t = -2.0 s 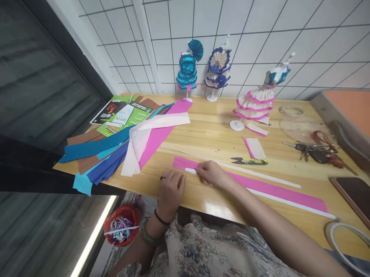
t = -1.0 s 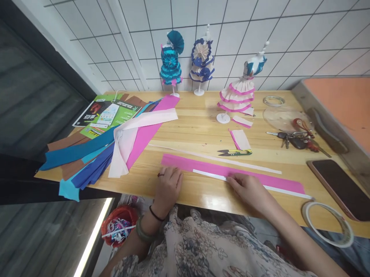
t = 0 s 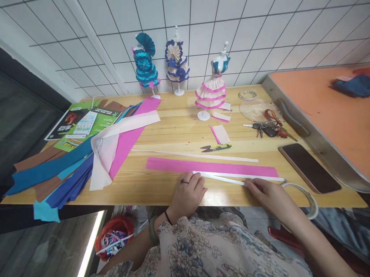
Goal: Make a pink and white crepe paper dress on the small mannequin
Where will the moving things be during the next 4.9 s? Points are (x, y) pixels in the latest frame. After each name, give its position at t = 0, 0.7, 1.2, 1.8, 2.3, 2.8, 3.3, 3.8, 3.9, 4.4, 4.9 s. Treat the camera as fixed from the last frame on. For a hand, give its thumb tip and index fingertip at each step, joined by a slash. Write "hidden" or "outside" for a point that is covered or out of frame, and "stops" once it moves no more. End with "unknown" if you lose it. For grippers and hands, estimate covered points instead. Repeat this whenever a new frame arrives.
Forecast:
white tape backing strip: (228, 181) (215, 174) stops
narrow cream crepe paper strip: (197, 155) (197, 155) (197, 155) (174, 155) (175, 164) (182, 197) (180, 199) (148, 175) (148, 175) (153, 171) (153, 170)
left hand: (205, 190)/(205, 180) (207, 198)/(207, 191) (104, 137)/(96, 128) (147, 151)/(148, 153) (136, 161)/(138, 160) (154, 171)/(157, 173) (141, 168)/(147, 165) (145, 172)/(145, 179) (145, 171)/(145, 179) (147, 168)/(145, 173) (147, 168)/(145, 173)
right hand: (246, 183)/(245, 189) (233, 147)/(233, 149) (206, 160)/(206, 161) (184, 157)/(184, 152) (196, 163)/(186, 159) (175, 174)/(169, 169) (165, 175)/(172, 184) (167, 176)/(174, 183) (168, 175)/(174, 183) (173, 171)/(171, 174) (174, 171)/(168, 171)

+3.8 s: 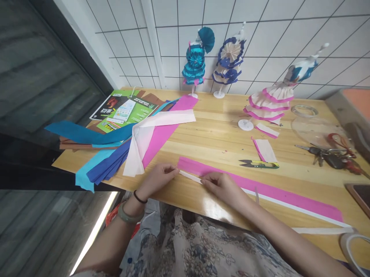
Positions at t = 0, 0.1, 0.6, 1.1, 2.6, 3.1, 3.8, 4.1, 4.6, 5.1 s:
left hand: (179, 171)/(176, 178) (179, 170)/(176, 177) (179, 166)/(176, 171) (180, 166)/(176, 171) (180, 166)/(176, 171) (179, 166)/(175, 170) (191, 177)/(191, 175) (195, 183)/(195, 174) (198, 186)/(197, 173) (198, 187)/(202, 175)
right hand: (203, 181)/(210, 191) (204, 180)/(208, 191) (208, 177)/(204, 179) (208, 178)/(200, 175) (208, 177)/(200, 174) (209, 177)/(201, 174) (208, 177)/(200, 175) (208, 177)/(200, 175) (208, 177)/(200, 174) (209, 177)/(202, 171)

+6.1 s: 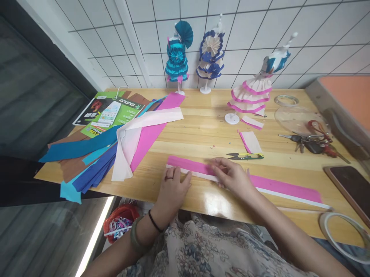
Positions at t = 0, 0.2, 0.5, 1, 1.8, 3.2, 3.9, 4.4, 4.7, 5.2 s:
white tape backing strip: (260, 190) (263, 190) (264, 191) (262, 190) (260, 207) (253, 176) stops
narrow cream crepe paper strip: (208, 177) (211, 182) (214, 187) (209, 183) (235, 193) (228, 189) (230, 187) (232, 187) (240, 191) (226, 184)
left hand: (188, 184)/(190, 173) (188, 183)/(190, 172) (188, 182)/(191, 173) (186, 183)/(191, 173) (184, 184)/(191, 173) (188, 183)/(188, 168) (187, 176)/(183, 160) (225, 181)/(220, 184) stops
right hand: (211, 167)/(208, 164) (219, 180)/(212, 178) (220, 184)/(222, 194) (213, 178)/(219, 192) (243, 186)/(251, 196) (237, 197)/(231, 193) (244, 199)/(234, 190) (246, 196)/(236, 189) (246, 198)/(238, 181) (230, 185)/(234, 195)

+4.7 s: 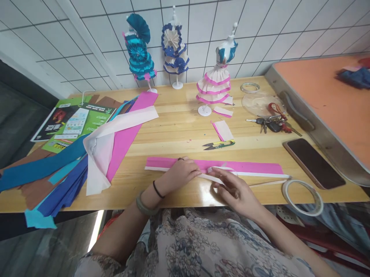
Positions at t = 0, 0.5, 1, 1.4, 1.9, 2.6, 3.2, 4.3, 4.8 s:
narrow cream crepe paper strip: (215, 179) (203, 175) (199, 173) (199, 173) (200, 176) (193, 182) (201, 173) stops
left hand: (202, 173)/(199, 176) (200, 173)/(199, 173) (169, 177)/(171, 172) (177, 182)/(178, 172) (172, 175)/(176, 174) (171, 170)/(175, 173) (176, 167)/(174, 171) (186, 169)/(176, 165) (192, 170)/(175, 165)
right hand: (220, 184)/(211, 171) (206, 175)/(211, 184) (208, 174)/(209, 182) (208, 172)/(208, 179) (208, 178)/(209, 185) (197, 184)/(197, 193) (208, 172)/(214, 182) (208, 170)/(213, 181) (209, 170)/(211, 180)

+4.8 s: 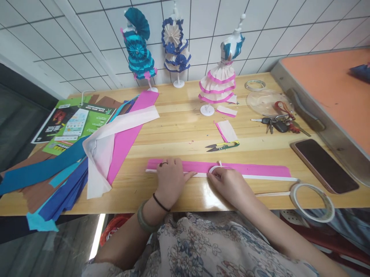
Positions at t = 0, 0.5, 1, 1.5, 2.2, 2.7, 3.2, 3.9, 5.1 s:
white tape backing strip: (218, 167) (218, 167) (220, 164) (240, 164) (263, 166) (252, 165) (252, 165) (252, 165) (279, 170)
narrow cream crepe paper strip: (203, 175) (206, 174) (208, 174) (225, 190) (227, 192) (225, 183) (225, 177) (226, 195) (224, 193)
left hand: (195, 173)/(177, 167) (204, 174)/(201, 174) (206, 171)/(202, 173) (208, 173)/(202, 173) (211, 173)/(214, 173) (212, 174)/(216, 174) (216, 177)/(218, 173) (213, 179)/(216, 180) (215, 176)/(217, 178)
right hand: (212, 173)/(215, 184) (212, 173)/(214, 182) (213, 169)/(215, 178) (230, 172)/(234, 183) (249, 172)/(254, 186) (227, 190)/(235, 193) (237, 183)/(232, 185) (244, 177)/(238, 181) (289, 171)/(288, 177)

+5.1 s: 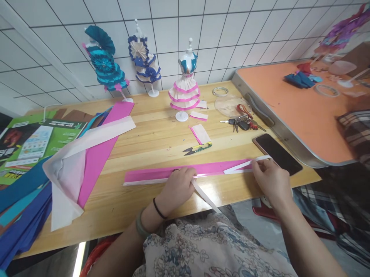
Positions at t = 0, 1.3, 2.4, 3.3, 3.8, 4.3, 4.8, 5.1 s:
white tape backing strip: (246, 164) (243, 154) (243, 154) (243, 154) (243, 154) (255, 153) (266, 155) (276, 155)
narrow cream crepe paper strip: (202, 194) (205, 175) (207, 175) (190, 177) (224, 174) (229, 175) (235, 175) (237, 175)
left hand: (192, 178)/(195, 180) (193, 178)/(195, 173) (198, 175)/(194, 172) (219, 187)/(218, 179) (222, 185)/(217, 180) (224, 183)/(220, 179) (221, 174)/(221, 174) (220, 174)/(221, 175)
right hand: (253, 163)/(254, 168) (216, 174)/(222, 184) (217, 173)/(222, 181) (223, 173)/(225, 180) (233, 169)/(241, 184) (240, 164)/(242, 174) (255, 162)/(256, 173) (271, 159)/(270, 169)

